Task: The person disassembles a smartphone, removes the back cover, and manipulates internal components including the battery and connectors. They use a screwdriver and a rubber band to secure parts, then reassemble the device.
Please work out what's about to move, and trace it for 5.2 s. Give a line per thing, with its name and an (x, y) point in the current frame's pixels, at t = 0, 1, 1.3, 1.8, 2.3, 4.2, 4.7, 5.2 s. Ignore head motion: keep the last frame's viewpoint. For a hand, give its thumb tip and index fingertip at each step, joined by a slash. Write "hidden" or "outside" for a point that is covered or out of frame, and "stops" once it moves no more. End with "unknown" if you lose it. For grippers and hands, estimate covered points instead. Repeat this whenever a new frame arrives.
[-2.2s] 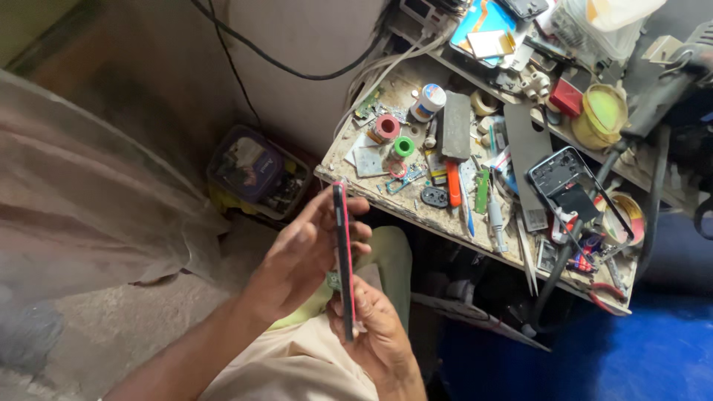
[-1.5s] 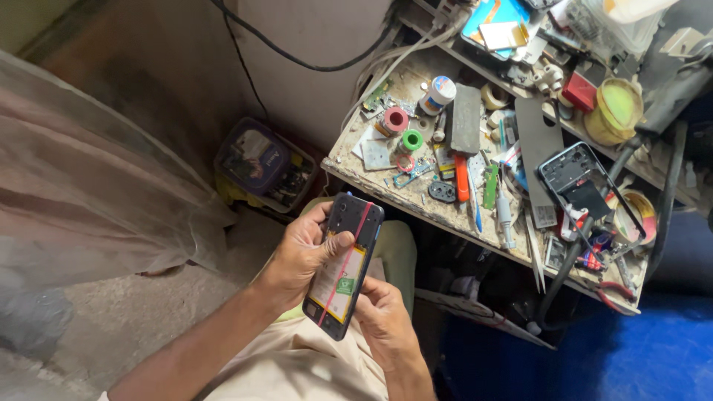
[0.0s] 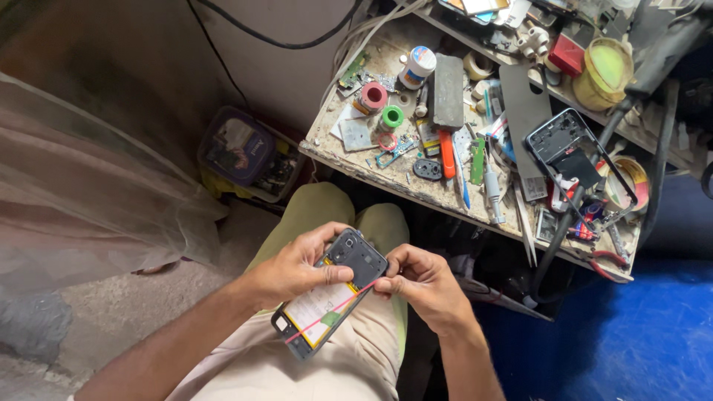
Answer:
black smartphone with exposed battery: (330, 293) (294, 258) (298, 271) (343, 268) (357, 291) (342, 277) (342, 275) (337, 284)
red rubber bands: (338, 309) (436, 251) (450, 232) (475, 199) stops
left hand: (351, 276)/(360, 243) (292, 231)/(280, 205) (297, 238)/(295, 211) (348, 279)/(330, 232) (310, 283)/(324, 242) (341, 255)/(355, 245) (345, 248)/(361, 238) (342, 260)/(357, 249)
right hand: (380, 283)/(387, 275) (441, 246)/(442, 245) (486, 179)/(493, 169) (378, 313)/(348, 284) (366, 288)/(371, 253) unknown

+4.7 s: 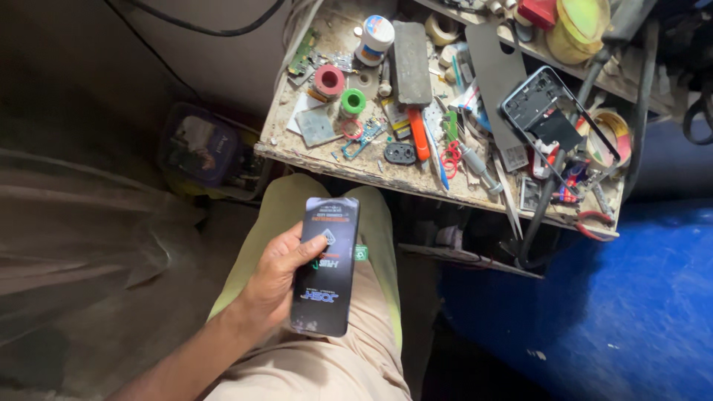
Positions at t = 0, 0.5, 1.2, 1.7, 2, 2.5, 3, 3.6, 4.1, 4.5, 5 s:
black smartphone with exposed battery: (325, 266) (323, 275) (305, 276) (308, 279) (311, 282) (328, 291) (328, 277) (350, 303) (358, 286) (362, 283) (333, 274)
bunch of keys with ejector pin: hidden (449, 362) (386, 309) (392, 313) (395, 312) (396, 297) (382, 309) (396, 293) (396, 295) (409, 289) (404, 338)
left hand: (323, 239)/(339, 223) (323, 250)/(338, 234) (303, 254)/(316, 238) (307, 255)/(320, 241) (311, 259)/(323, 247) (326, 262)/(345, 250) (324, 250)/(341, 239) (360, 285)/(370, 280) (370, 282)/(368, 283) (375, 291)/(372, 291) (335, 256)/(341, 245)
right hand: (462, 383)/(469, 371) (476, 381)/(464, 346) (393, 315)/(394, 294) (389, 317)/(393, 304) (399, 313)/(404, 304) (389, 307)/(405, 289) (374, 318)/(390, 296) (385, 293)/(406, 282) (383, 300)/(403, 281) (376, 302)/(384, 288) (406, 317)/(410, 314)

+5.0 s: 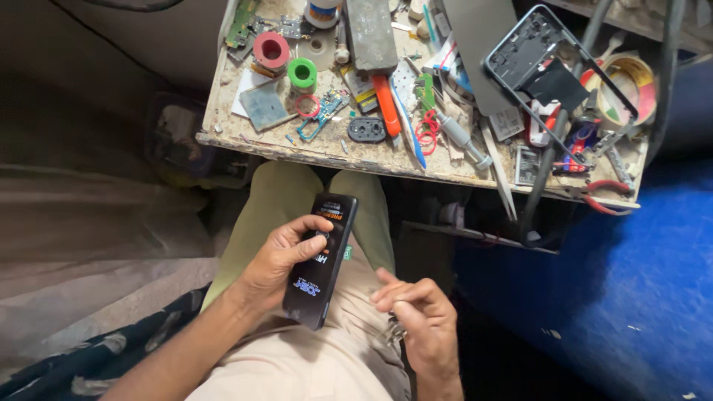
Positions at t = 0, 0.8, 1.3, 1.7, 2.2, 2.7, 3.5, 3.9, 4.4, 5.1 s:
black smartphone with exposed battery: (320, 261) (317, 239) (314, 234) (313, 232) (314, 235) (278, 243) (297, 251) (307, 245) (317, 240) (314, 242)
bunch of keys with ejector pin: (394, 327) (334, 303) (329, 285) (340, 289) (343, 290) (433, 328) hidden hidden hidden hidden
left hand: (320, 242)/(328, 229) (316, 226)/(321, 212) (320, 221)/(325, 211) (322, 217)/(328, 206) (323, 220)/(330, 207) (284, 227)/(291, 213) (303, 236)/(310, 222) (310, 231)/(317, 216) (327, 233)/(333, 217) (327, 238)/(330, 223)
right hand: (397, 305)/(400, 303) (331, 289)/(334, 284) (329, 275)/(333, 269) (332, 274)/(345, 273) (348, 279)/(348, 275) (457, 296)/(450, 306) (453, 351)/(445, 349) (432, 354)/(425, 348) (348, 293)/(342, 284) (349, 283)/(348, 283)

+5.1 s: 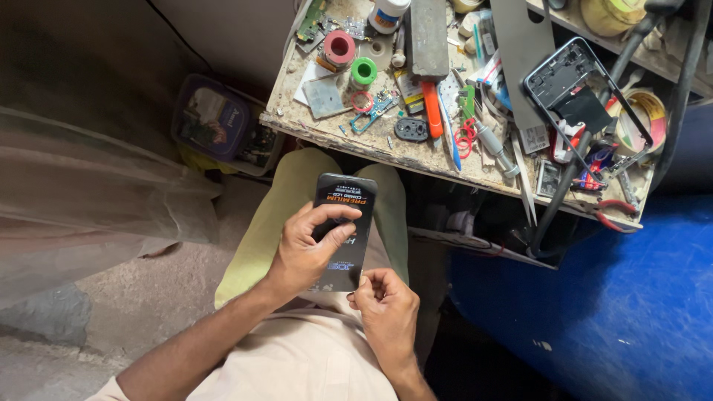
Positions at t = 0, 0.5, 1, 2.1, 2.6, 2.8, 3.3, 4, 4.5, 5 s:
black smartphone with exposed battery: (339, 233) (337, 234) (328, 232) (332, 233) (322, 233) (317, 239) (311, 233) (353, 258) (362, 244) (331, 236)
SIM card tray: hidden hidden (358, 277) (359, 283) (376, 272) (412, 193) (395, 127) stops
left hand: (351, 230)/(355, 216) (349, 230)/(354, 215) (338, 224)/(343, 212) (342, 224)/(348, 212) (332, 221)/(339, 210) (328, 228)/(334, 216) (312, 235)/(298, 168) (342, 296)/(356, 214) (317, 237)/(301, 200) (342, 227)/(330, 208)
right hand: (361, 278)/(358, 279) (362, 277)/(361, 281) (366, 274)/(355, 278) (367, 276)/(357, 280) (391, 267)/(382, 272) (428, 201)/(424, 199) (442, 196)/(445, 161) (365, 284)/(378, 243) (386, 276)/(389, 270) (363, 295)/(361, 269)

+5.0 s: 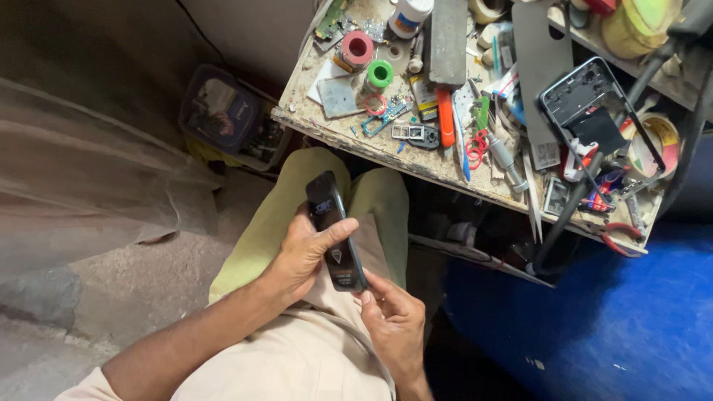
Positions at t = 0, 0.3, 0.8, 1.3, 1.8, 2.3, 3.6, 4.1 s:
black smartphone with exposed battery: (335, 233) (334, 235) (332, 240) (338, 256) (333, 258) (345, 277) (339, 303) (340, 294)
left hand: (349, 224)/(337, 204) (351, 229)/(334, 205) (354, 241)/(331, 201) (360, 267)/(337, 211) (346, 251)/(336, 212) (359, 281)/(344, 226) (330, 325)/(373, 259) (321, 277)/(321, 217)
right hand: (363, 295)/(363, 268) (360, 297)/(360, 269) (357, 303)/(352, 273) (353, 312)/(347, 299) (347, 306)/(343, 288) (368, 277)/(372, 244) (380, 307)/(367, 285) (393, 315)/(386, 299)

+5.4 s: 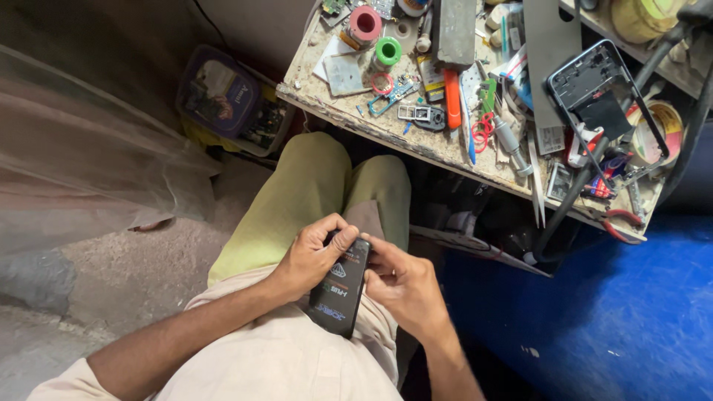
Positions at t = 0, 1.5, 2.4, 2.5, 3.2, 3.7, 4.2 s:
black smartphone with exposed battery: (340, 284) (348, 275) (348, 232) (344, 232) (355, 223) (339, 215) (340, 211)
left hand: (355, 231)/(353, 244) (334, 308)/(372, 226) (341, 232)/(354, 212) (334, 230)/(352, 207) (352, 218)/(371, 168) (334, 235)/(361, 177) (338, 224)/(350, 176)
right hand: (365, 274)/(363, 236) (393, 290)/(383, 272) (389, 224)/(387, 218) (382, 239)/(387, 219) (331, 255)/(321, 254) (379, 240)/(395, 232) (390, 233)/(391, 227)

